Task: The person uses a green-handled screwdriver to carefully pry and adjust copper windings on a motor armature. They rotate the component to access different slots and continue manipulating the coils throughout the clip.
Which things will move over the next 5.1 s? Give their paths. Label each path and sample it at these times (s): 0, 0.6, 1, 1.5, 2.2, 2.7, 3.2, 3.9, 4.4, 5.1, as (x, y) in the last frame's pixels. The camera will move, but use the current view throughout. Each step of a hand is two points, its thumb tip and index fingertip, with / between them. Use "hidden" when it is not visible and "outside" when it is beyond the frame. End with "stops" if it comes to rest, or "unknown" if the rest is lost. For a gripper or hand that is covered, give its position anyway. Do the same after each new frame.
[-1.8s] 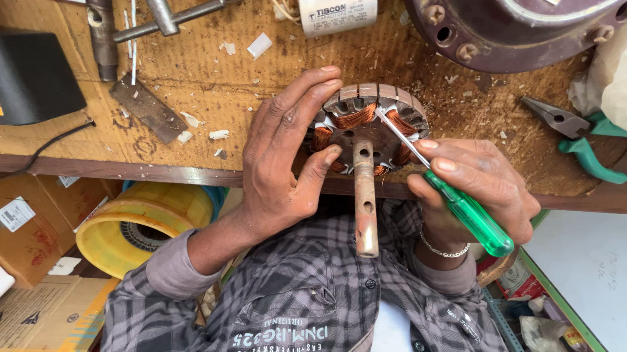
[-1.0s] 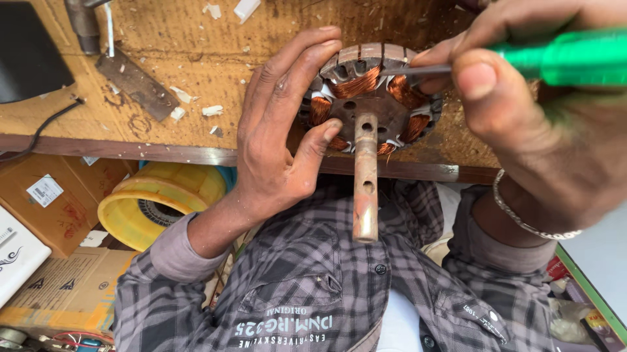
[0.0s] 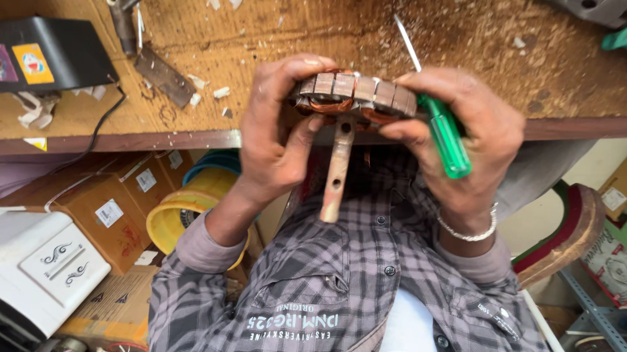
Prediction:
green-handled screwdriver: (434, 110) (447, 95) (461, 211) (436, 172) (414, 199) (473, 186) (448, 182) (405, 188) (396, 193) (378, 184)
motor armature with copper windings and shaft: (353, 106) (368, 102) (368, 97) (362, 91) (375, 102) (373, 120) (371, 114) (364, 110) stops
left hand: (325, 112)/(310, 61) (338, 126)/(334, 77) (340, 118)/(329, 70) (343, 117)/(323, 70) (342, 125)/(331, 82) (343, 134)/(331, 96) (344, 132)/(326, 90) (326, 131)/(315, 86) (326, 136)/(318, 87) (332, 133)/(316, 89)
right hand: (384, 129)/(410, 82) (413, 125)/(429, 72) (426, 216)/(445, 181) (392, 149)/(414, 133) (375, 152)/(403, 152) (417, 182)/(436, 161) (414, 158)/(419, 142) (379, 198)/(388, 184) (380, 207)/(372, 191) (359, 186)/(365, 176)

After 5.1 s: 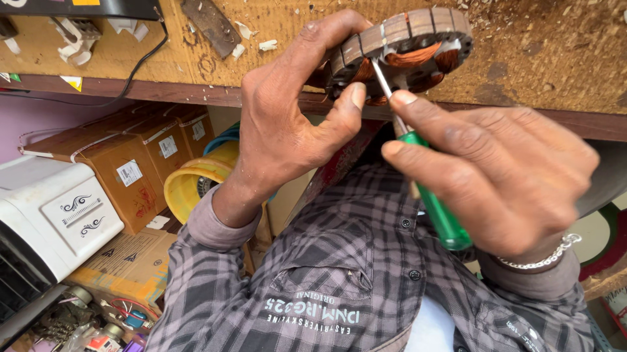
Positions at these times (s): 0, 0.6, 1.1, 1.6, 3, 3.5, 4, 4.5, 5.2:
green-handled screwdriver: (415, 147) (504, 185) (515, 116) (511, 154) (444, 78) (547, 99) (498, 90) (574, 151) (474, 176)
motor armature with copper windings and shaft: (400, 59) (417, 72) (415, 82) (412, 84) (421, 86) (420, 85) (417, 78) (423, 73) (421, 67)
left hand: (364, 90)/(349, 32) (371, 105)/(369, 44) (374, 106)/(375, 58) (372, 112)/(376, 56) (379, 110)/(387, 52) (386, 110)/(383, 50) (380, 99)/(376, 44) (385, 97)/(375, 40) (388, 94)/(376, 35)
right hand: (392, 149)/(401, 136) (441, 172)/(428, 140) (446, 145)/(435, 118) (464, 133)/(468, 106) (477, 127)/(454, 110) (488, 161)/(480, 121) (494, 152)/(499, 104) (507, 151)/(521, 94) (422, 163)/(461, 124)

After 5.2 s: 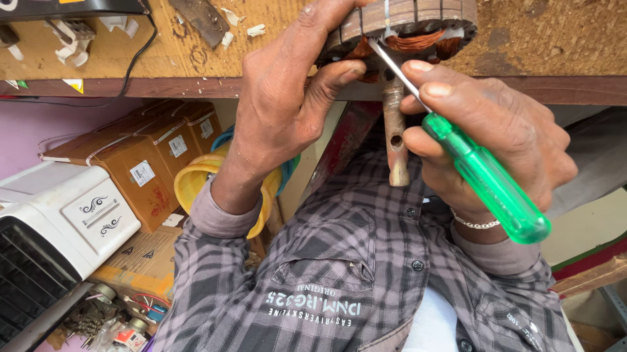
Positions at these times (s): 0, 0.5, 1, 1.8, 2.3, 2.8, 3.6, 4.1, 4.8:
green-handled screwdriver: (453, 142) (445, 144) (516, 106) (459, 161) (427, 157) (433, 162) (542, 99) (492, 147) (446, 154)
motor armature with copper windings and shaft: (395, 37) (395, 41) (396, 43) (393, 42) (390, 44) (396, 37) (405, 52) (404, 45) (407, 44)
left hand: (365, 69)/(345, 8) (366, 72)/(345, 8) (367, 75)/(344, 12) (355, 75)/(341, 5) (360, 82)/(350, 5) (352, 73)/(347, 6) (360, 81)/(375, 19) (362, 76)/(364, 13) (374, 86)/(361, 18)
right hand: (400, 134)/(436, 90) (392, 133)/(436, 88) (462, 118)/(477, 59) (408, 149)/(453, 111) (390, 123)/(421, 103) (389, 128)/(427, 109) (466, 115)/(490, 73) (440, 138)/(475, 90) (408, 120)/(442, 97)

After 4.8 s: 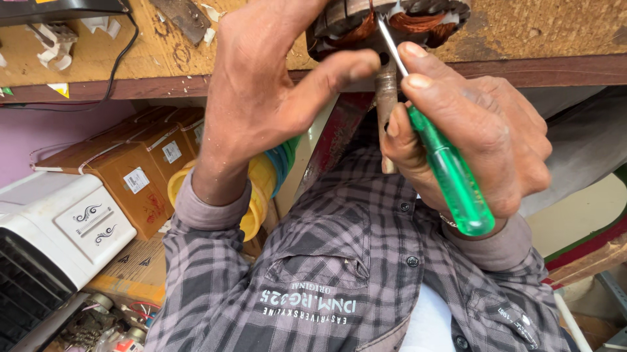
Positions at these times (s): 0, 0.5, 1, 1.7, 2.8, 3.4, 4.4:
green-handled screwdriver: (429, 135) (421, 141) (416, 130) (437, 131) (404, 124) (510, 113) (421, 117)
motor armature with copper windings and shaft: (387, 24) (384, 25) (386, 17) (391, 21) (380, 11) (371, 12) (365, 15)
left hand: (356, 70)/outside (353, 55)/outside (342, 50)/outside (349, 56)/outside (332, 42)/outside (336, 31)/(317, 1) (337, 35)/outside
right hand: (390, 102)/(423, 76) (384, 93)/(406, 77) (379, 92)/(408, 70) (399, 94)/(431, 64) (372, 80)/(397, 51) (451, 131)/(477, 80) (367, 76)/(403, 52)

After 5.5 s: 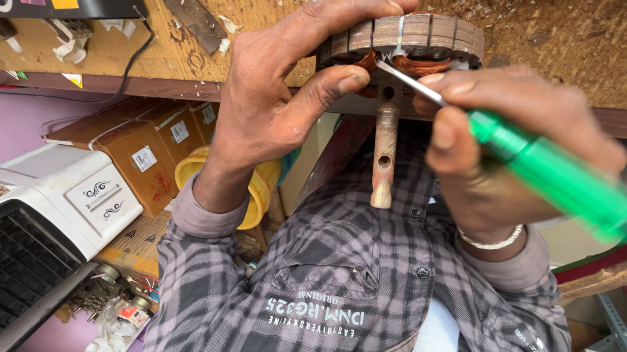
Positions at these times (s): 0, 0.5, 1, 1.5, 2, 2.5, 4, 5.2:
green-handled screwdriver: (505, 140) (482, 156) (484, 159) (453, 171) (449, 179) (428, 177) (457, 173) (433, 175)
motor armature with copper windings and shaft: (398, 57) (396, 61) (391, 59) (384, 59) (379, 65) (381, 58) (390, 61) (392, 58)
left hand: (366, 79)/(372, 20) (367, 84)/(374, 24) (362, 84)/(370, 26) (358, 84)/(364, 21) (356, 84)/(370, 22) (347, 76)/(357, 18) (361, 78)/(380, 15) (357, 89)/(378, 14)
right hand: (447, 107)/(469, 84) (442, 120)/(467, 94) (428, 132)/(462, 101) (392, 120)/(432, 101) (387, 150)/(438, 111) (376, 131)/(415, 112) (400, 142)/(440, 114) (387, 135)/(424, 111)

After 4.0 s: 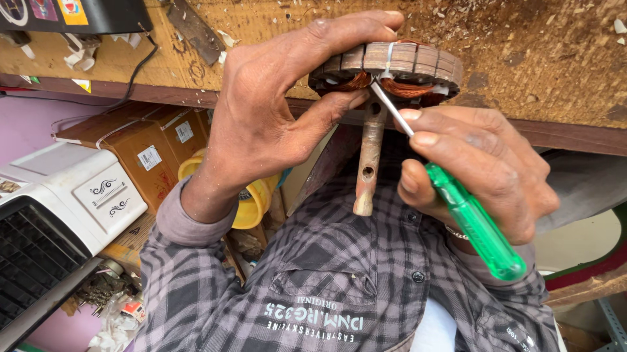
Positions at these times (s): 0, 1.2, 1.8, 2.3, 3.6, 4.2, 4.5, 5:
green-handled screwdriver: (447, 186) (424, 187) (477, 164) (493, 149) (507, 101) (519, 117) (514, 119) (501, 128)
left hand: (357, 93)/(373, 36) (352, 104)/(372, 36) (357, 106)/(376, 42) (345, 116)/(386, 52) (340, 113)/(362, 61) (345, 115)/(380, 53) (348, 114)/(382, 49) (349, 107)/(386, 43)
right hand: (393, 155)/(430, 129) (381, 148)/(415, 126) (438, 142)/(452, 108) (439, 128)/(451, 110) (423, 132)/(432, 116) (434, 127)/(443, 110) (437, 127)/(444, 109) (442, 127)/(448, 109)

